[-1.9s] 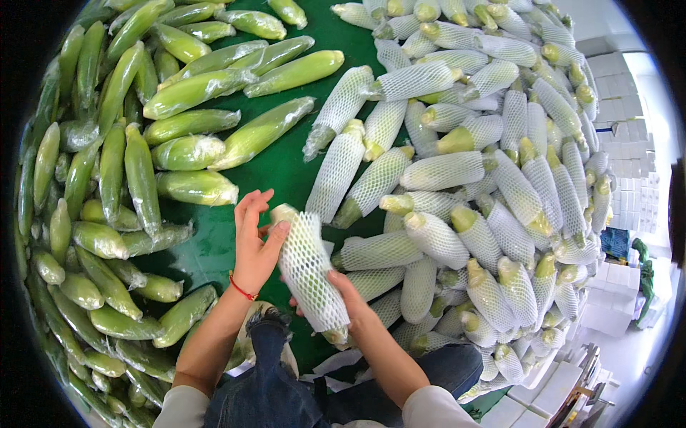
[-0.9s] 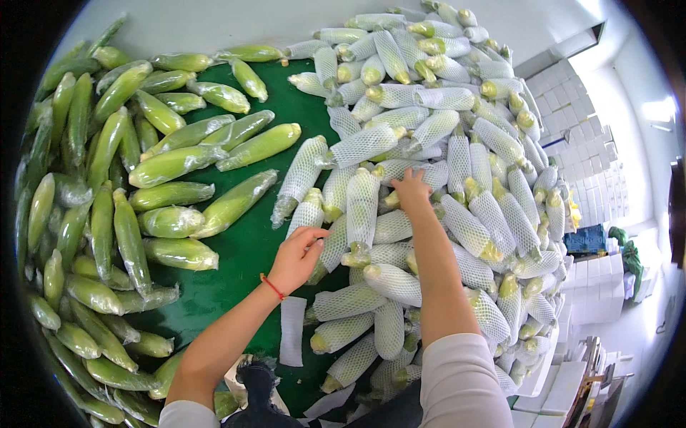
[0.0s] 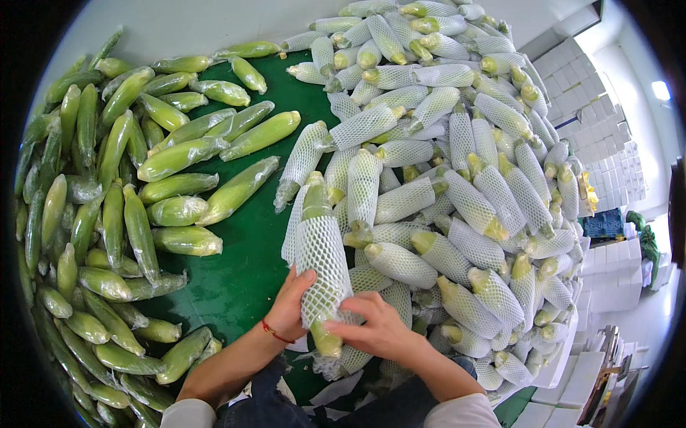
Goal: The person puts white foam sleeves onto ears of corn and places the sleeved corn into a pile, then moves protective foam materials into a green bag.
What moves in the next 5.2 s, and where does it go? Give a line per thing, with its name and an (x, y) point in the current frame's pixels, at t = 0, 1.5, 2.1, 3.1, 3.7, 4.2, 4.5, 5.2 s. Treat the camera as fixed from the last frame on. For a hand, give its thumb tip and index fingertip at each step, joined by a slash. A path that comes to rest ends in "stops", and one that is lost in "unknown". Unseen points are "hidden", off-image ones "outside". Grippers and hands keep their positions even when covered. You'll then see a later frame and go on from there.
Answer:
corn ear in white foam sleeve: (322, 262) (403, 168) stops
white foam net sleeve: (294, 230) (298, 326) (252, 300) (248, 304) (434, 130) (426, 139) stops
plastic-wrapped corn ear: hidden hidden (215, 383) (253, 318) (429, 127) (422, 138) stops
left hand: (306, 270)/(324, 257) (274, 312)/(265, 306) (224, 304)/(220, 286) (225, 271)/(231, 258) (247, 262)/(248, 238) (245, 269)/(247, 247) (246, 266)/(249, 244) (237, 261)/(242, 239)
right hand: (350, 334)/(337, 317) (286, 312)/(274, 297) (249, 287)/(250, 281) (254, 265)/(248, 257) (447, 158)/(448, 112) (408, 206)/(401, 180) (411, 241)/(409, 220) (353, 398)/(363, 396)

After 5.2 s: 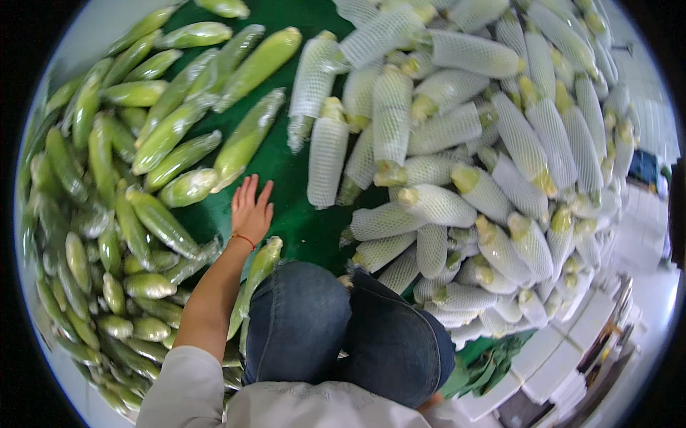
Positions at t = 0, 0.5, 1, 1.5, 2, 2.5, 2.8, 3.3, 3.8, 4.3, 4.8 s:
plastic-wrapped corn ear: (255, 280) (260, 273) (211, 249) (190, 242) (190, 242) (258, 216) (229, 288) (404, 100) hidden hidden hidden
white foam net sleeve: hidden (470, 202) (251, 186) (307, 278) (257, 231) (266, 207) (266, 267) (427, 103) hidden hidden hidden
plastic-wrapped corn ear: (248, 139) (248, 139) (248, 139) (248, 139) (248, 139) (248, 139) (248, 139) (248, 139) (248, 139) (248, 139) (248, 190)
white foam net sleeve: hidden hidden hidden hidden hidden hidden hidden (254, 347) (318, 295) (263, 202) (292, 216)
left hand: (269, 205)/(269, 181) (274, 269)/(257, 246) (214, 240)/(209, 212) (256, 245)/(251, 244) (239, 243)/(209, 225) (247, 214)/(249, 208) (239, 281)/(207, 270) (234, 349)/(222, 344) (281, 235)/(269, 229) (236, 207)/(228, 195) (240, 216)/(237, 201)
right hand: (390, 320)/(399, 314) (479, 179)/(460, 185) (238, 186)/(208, 134) (274, 244)/(274, 242) (254, 228)/(248, 201) (266, 193)/(259, 195) (271, 247)/(273, 245) (426, 131)/(433, 82) (268, 221)/(262, 218) (270, 203)/(259, 175) (270, 194)/(265, 173)

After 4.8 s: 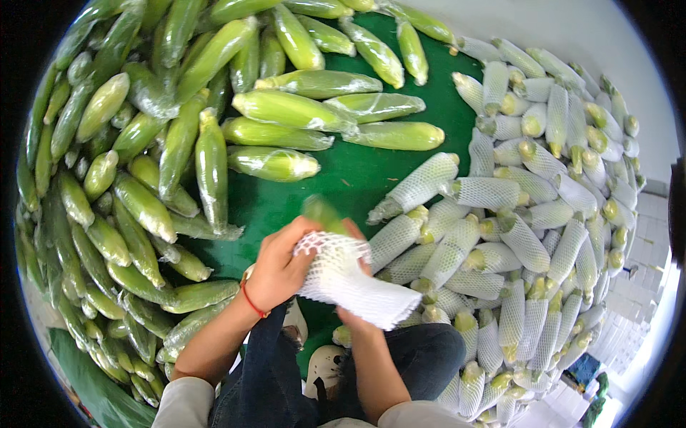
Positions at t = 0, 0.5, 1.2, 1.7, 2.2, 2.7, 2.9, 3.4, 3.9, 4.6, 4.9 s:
plastic-wrapped corn ear: (330, 230) (284, 249) (465, 117) hidden hidden hidden hidden hidden hidden hidden hidden
white foam net sleeve: (354, 280) (287, 237) (462, 121) hidden hidden hidden hidden hidden hidden hidden hidden
large green bag: (118, 408) (118, 408) (118, 408) (118, 408) (118, 408) (114, 424) hidden hidden hidden hidden hidden
bunch of white foam sleeves: hidden hidden hidden hidden hidden hidden hidden (92, 391) (118, 390) (182, 369) (202, 250)
bunch of white foam sleeves: hidden hidden hidden hidden hidden hidden hidden hidden hidden (94, 401) (114, 388)
left hand: (310, 247)/(319, 234) (271, 212)/(289, 211) (246, 326)/(238, 309) (237, 399)/(205, 401) (203, 403)/(189, 410) unknown
right hand: (346, 249)/(345, 224) (309, 221)/(301, 221) (484, 160)/(470, 135) (437, 145)/(426, 130) (407, 188)/(397, 178) (449, 180)/(445, 172) (404, 177)/(400, 167) (409, 217)/(402, 210) (392, 219)/(385, 211) (262, 273)/(244, 257) (342, 240)/(334, 226)

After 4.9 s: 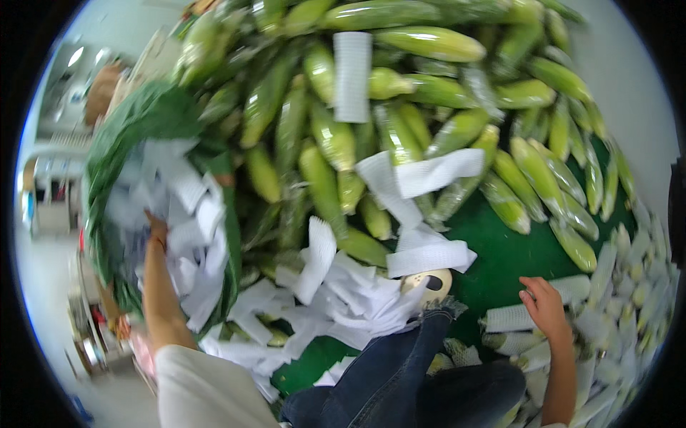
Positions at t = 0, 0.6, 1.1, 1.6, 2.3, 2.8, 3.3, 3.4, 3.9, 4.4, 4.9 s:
bunch of white foam sleeves: (171, 225) (276, 245) (398, 183) stops
plastic-wrapped corn ear: (505, 203) (505, 203) (505, 203) (505, 203) (513, 218) (514, 269) (490, 291) (499, 292) (507, 296) (511, 360) (620, 305)
white foam net sleeve: (439, 172) (461, 173) (532, 317) (517, 321) (512, 246) (514, 269) (495, 282) (501, 284) (506, 288) (516, 356) (620, 307)
white foam net sleeve: hidden (541, 201) (541, 201) (541, 201) (541, 201) (541, 201) (541, 201) (541, 201) (541, 201) (582, 247) (536, 321)
left hand: (168, 207)/(145, 202) (383, 302)/(403, 271) (539, 303)/(546, 293) (518, 295)/(513, 288) (497, 228)/(504, 207) (499, 241)/(498, 252) (500, 260)/(500, 262) (502, 262)/(499, 263) (511, 265)/(516, 261) (561, 265)/(582, 256) (546, 294)/(547, 286)
right hand: (526, 296)/(528, 284) (452, 198)/(448, 177) (516, 292)/(519, 284) (515, 296)/(524, 278) (525, 252)/(539, 239) (527, 265)/(524, 263) (513, 279)/(509, 276) (521, 283)/(517, 281) (519, 292)/(516, 286) (534, 359)/(528, 325) (541, 301)/(533, 288)

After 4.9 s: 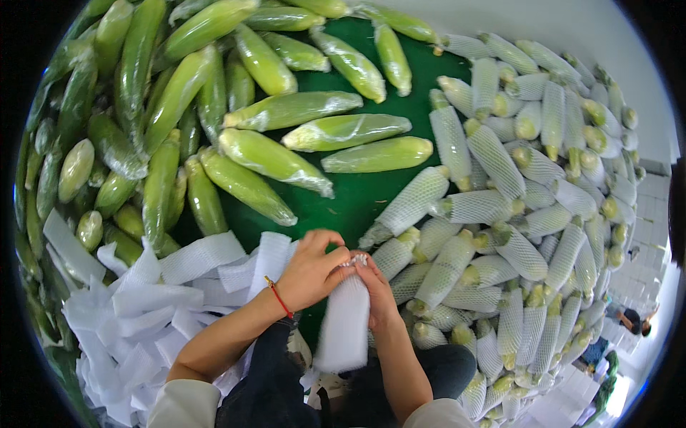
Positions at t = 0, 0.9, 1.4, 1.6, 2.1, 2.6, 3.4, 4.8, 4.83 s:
plastic-wrapped corn ear: (274, 162) (304, 268) (345, 265) (342, 270) (493, 285) (532, 212) stops
white foam net sleeve: (345, 319) (301, 268) (339, 256) (336, 262) (496, 280) (536, 212) stops
plastic-wrapped corn ear: (247, 186) (247, 186) (247, 186) (247, 186) (247, 186) (247, 186) (247, 186) (321, 282) (322, 288)
white foam net sleeve: (270, 262) (270, 262) (270, 262) (270, 262) (290, 268) (307, 320) (327, 300) (323, 284) (324, 290)
white foam net sleeve: hidden hidden hidden hidden hidden hidden (263, 263) (263, 284) (262, 287)
left hand: (351, 262)/(344, 256) (289, 243)/(306, 239) (325, 233)/(325, 233) (318, 244)/(319, 237) (291, 259)/(300, 251) (331, 275)/(330, 273) (307, 313)/(315, 304) (274, 261)/(272, 238) (278, 262)/(274, 240)
right hand: (361, 260)/(347, 249) (335, 238)/(332, 236) (361, 241)/(356, 244) (354, 247)/(350, 250) (521, 275)/(498, 263) (337, 274)/(342, 244) (327, 253)/(327, 247) (340, 260)/(340, 255) (334, 258)/(334, 249)

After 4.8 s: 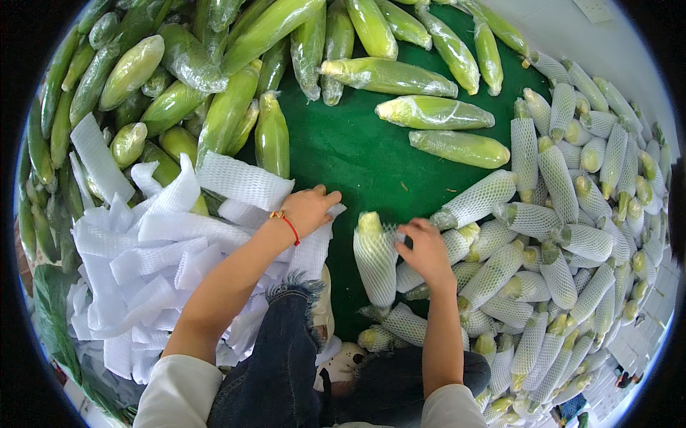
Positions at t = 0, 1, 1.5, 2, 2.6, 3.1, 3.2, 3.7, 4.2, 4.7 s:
plastic-wrapped corn ear: (374, 262) (355, 286) (355, 286) (355, 286) (355, 286) (355, 286) (355, 286) (355, 286) (355, 286) hidden
white foam net sleeve: (375, 265) (356, 289) (356, 289) (356, 289) (356, 289) (356, 289) (356, 289) (356, 289) (356, 289) hidden
plastic-wrapped corn ear: (272, 136) (282, 120) (311, 218) (387, 260) (428, 287) stops
white foam net sleeve: (314, 246) (300, 124) (308, 213) (390, 271) (428, 287) stops
plastic-wrapped corn ear: (459, 148) (459, 148) (459, 148) (459, 148) (418, 167) (411, 179) (411, 179) (435, 204) (386, 228) (477, 188)
white foam net sleeve: hidden hidden hidden hidden (313, 197) (360, 266) (376, 271) (431, 220) (381, 217) (471, 184)
left hand: (334, 225)/(336, 201) (279, 121)/(278, 106) (288, 193)/(297, 190) (340, 213)/(349, 177) (322, 142)/(319, 134) (359, 209)/(356, 205) (375, 240)/(378, 234) (409, 183)/(415, 167) (366, 185)/(370, 192) (363, 263)/(380, 238)
right hand: (395, 234)/(396, 225) (316, 126)/(304, 126) (339, 192)/(330, 198) (395, 226)/(376, 206) (405, 186)/(392, 177) (377, 230)/(375, 228) (412, 222)/(405, 223) (443, 200)/(440, 191) (407, 197)/(399, 200) (504, 189)/(470, 163)

